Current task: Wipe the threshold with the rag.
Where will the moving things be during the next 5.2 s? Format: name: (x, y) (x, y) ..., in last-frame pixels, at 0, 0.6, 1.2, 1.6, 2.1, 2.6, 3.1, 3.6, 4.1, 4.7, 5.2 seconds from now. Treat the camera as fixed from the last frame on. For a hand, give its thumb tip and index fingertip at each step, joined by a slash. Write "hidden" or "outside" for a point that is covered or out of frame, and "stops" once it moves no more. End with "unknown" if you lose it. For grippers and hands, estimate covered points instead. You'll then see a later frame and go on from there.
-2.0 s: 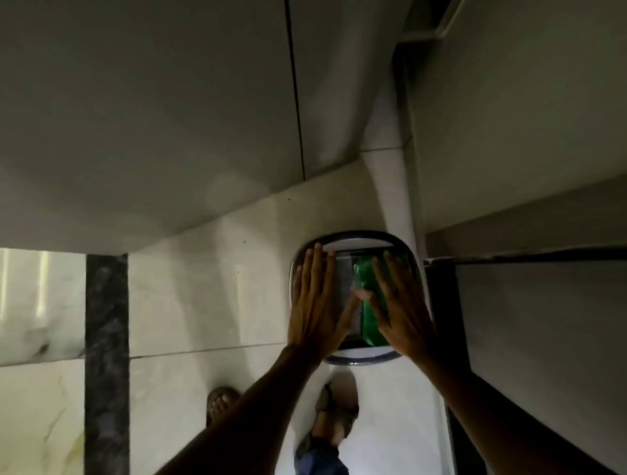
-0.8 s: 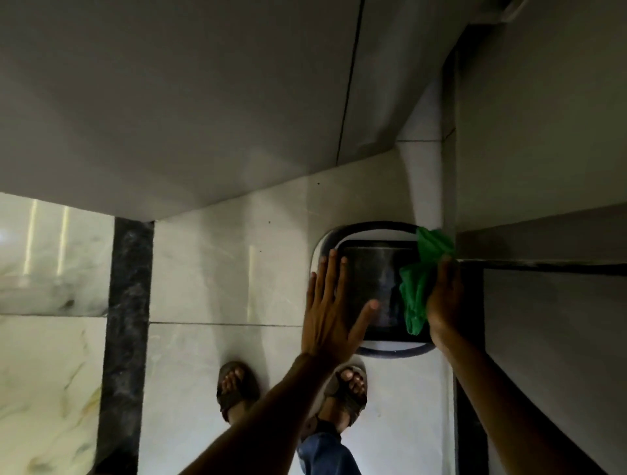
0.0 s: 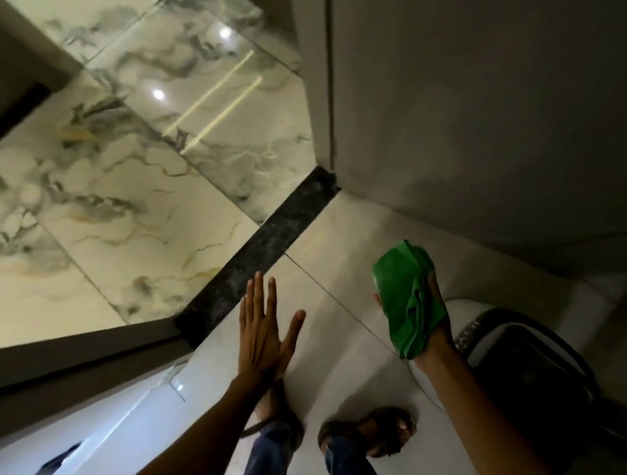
green rag: (408, 298) (251, 277) (217, 298) (219, 300) (261, 253) (300, 208) (310, 202) (303, 207) (267, 249) (213, 298) (195, 314)
left hand: (300, 311)/(269, 276) (201, 330)/(179, 314) (226, 349)/(215, 334) (226, 348)/(216, 335) (230, 348)/(216, 336) (232, 345)/(213, 330) (234, 346)/(213, 330) (241, 338)/(221, 325) (239, 337)/(221, 325) (243, 338)/(231, 324) (242, 339)/(235, 327)
right hand: (436, 278)/(406, 270) (258, 260)/(254, 255) (211, 303)/(207, 289) (211, 309)/(199, 296) (255, 255)/(247, 242) (298, 203)/(300, 187) (309, 193)/(315, 181) (301, 201)/(306, 188) (261, 245)/(260, 231) (202, 308)/(191, 299) (181, 328)/(170, 314)

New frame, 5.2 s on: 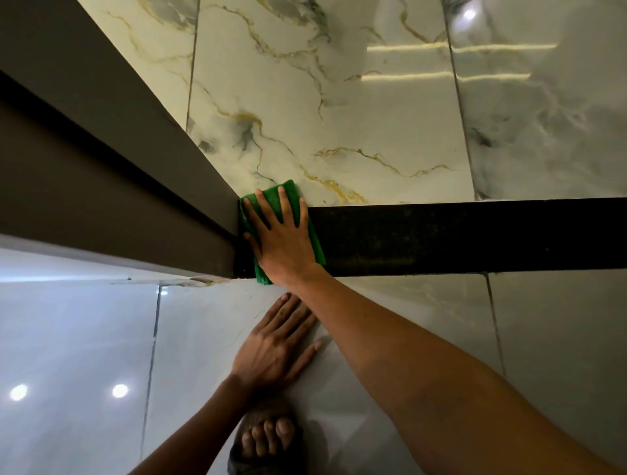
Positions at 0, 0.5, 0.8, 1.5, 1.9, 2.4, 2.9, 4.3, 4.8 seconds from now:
green rag: (281, 231) (372, 225) (458, 228) outside outside (620, 238) (548, 240) (275, 242) (279, 248)
left hand: (316, 337)/(311, 303) (321, 342)/(321, 297) (327, 346)/(324, 295) (348, 343)/(337, 291) (355, 343)/(343, 291) (367, 344)/(350, 290) (373, 347)/(350, 289) unknown
right hand: (247, 231)/(250, 198) (347, 224)/(348, 194) (438, 221)/(442, 192) (624, 225)/outside (624, 227)/outside (612, 228)/outside (530, 220)/(555, 204) (236, 245)/(247, 211) (250, 262)/(247, 225)

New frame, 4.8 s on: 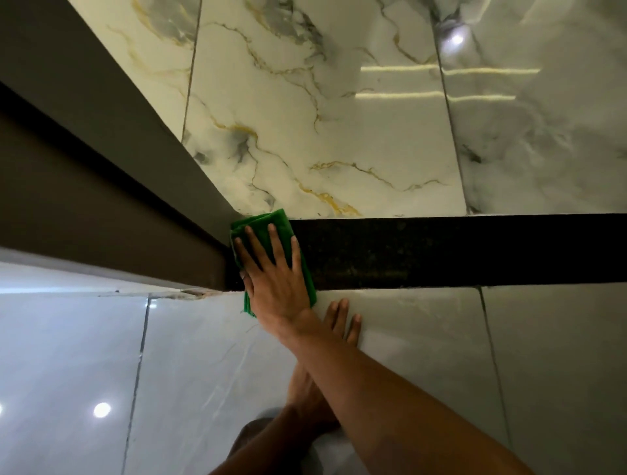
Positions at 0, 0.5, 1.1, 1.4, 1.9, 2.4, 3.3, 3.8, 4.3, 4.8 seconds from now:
green rag: (272, 261) (354, 241) (535, 244) (610, 246) (617, 246) (511, 249) (314, 247) (272, 260) (350, 238) (542, 235)
right hand: (243, 274)/(241, 237) (330, 244)/(332, 213) (520, 244)/(528, 217) (594, 240)/(615, 221) (603, 240)/(622, 225) (488, 240)/(509, 217) (289, 254)/(290, 221) (246, 278)/(240, 243) (341, 252)/(334, 220) (528, 237)/(534, 211)

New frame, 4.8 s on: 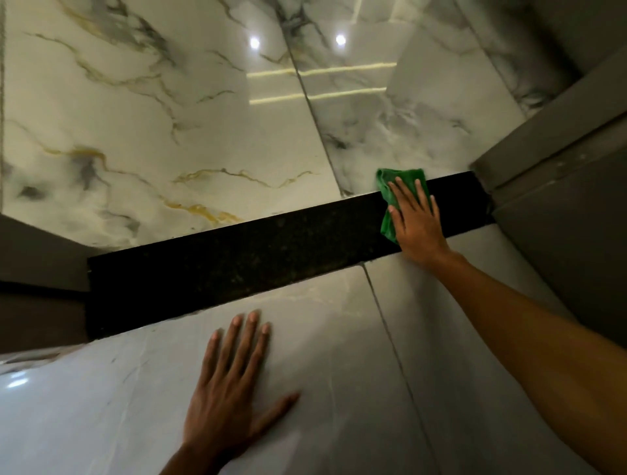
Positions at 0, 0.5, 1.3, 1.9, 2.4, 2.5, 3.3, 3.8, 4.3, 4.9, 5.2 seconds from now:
green rag: (404, 204) (454, 197) (413, 204) (213, 241) (170, 258) (163, 261) (201, 257) (361, 210) (462, 199) (427, 209) (351, 216)
left hand: (292, 390)/(262, 325) (293, 389)/(260, 325) (293, 387)/(260, 324) (294, 390)/(261, 323) (295, 389)/(261, 322) (295, 391)/(262, 323) (295, 389)/(262, 322) (292, 388)/(261, 323) (291, 388)/(260, 323) (261, 392)/(239, 330) (257, 393)/(233, 331)
right hand: (393, 208)/(394, 184) (443, 196)/(456, 181) (396, 209)/(407, 184) (202, 262)/(180, 234) (162, 281)/(132, 258) (154, 284)/(124, 263) (206, 276)/(179, 255) (357, 219)/(350, 192) (449, 200)/(462, 183) (410, 218)/(423, 194) (335, 229)/(340, 199)

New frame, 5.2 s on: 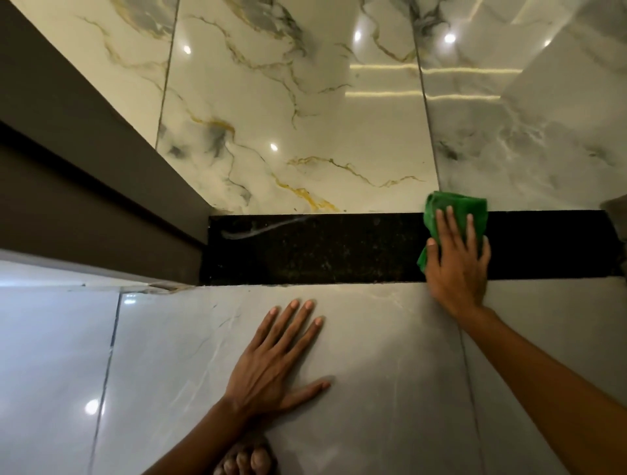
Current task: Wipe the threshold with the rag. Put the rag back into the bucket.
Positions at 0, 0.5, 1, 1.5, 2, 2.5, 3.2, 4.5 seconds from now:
green rag: (454, 231) (301, 232) (250, 239) (307, 236) (445, 233) (584, 235) (560, 299) hidden
left hand: (325, 375)/(314, 312) (315, 373)/(301, 310) (316, 374)/(301, 310) (314, 374)/(300, 311) (313, 373)/(300, 312) (316, 372)/(302, 308) (343, 376)/(311, 300) unknown
right hand: (433, 241)/(444, 211) (285, 251)/(274, 220) (242, 258)/(217, 236) (302, 254)/(285, 228) (440, 247)/(435, 218) (568, 238)/(584, 220) (575, 309)/(580, 305) unknown

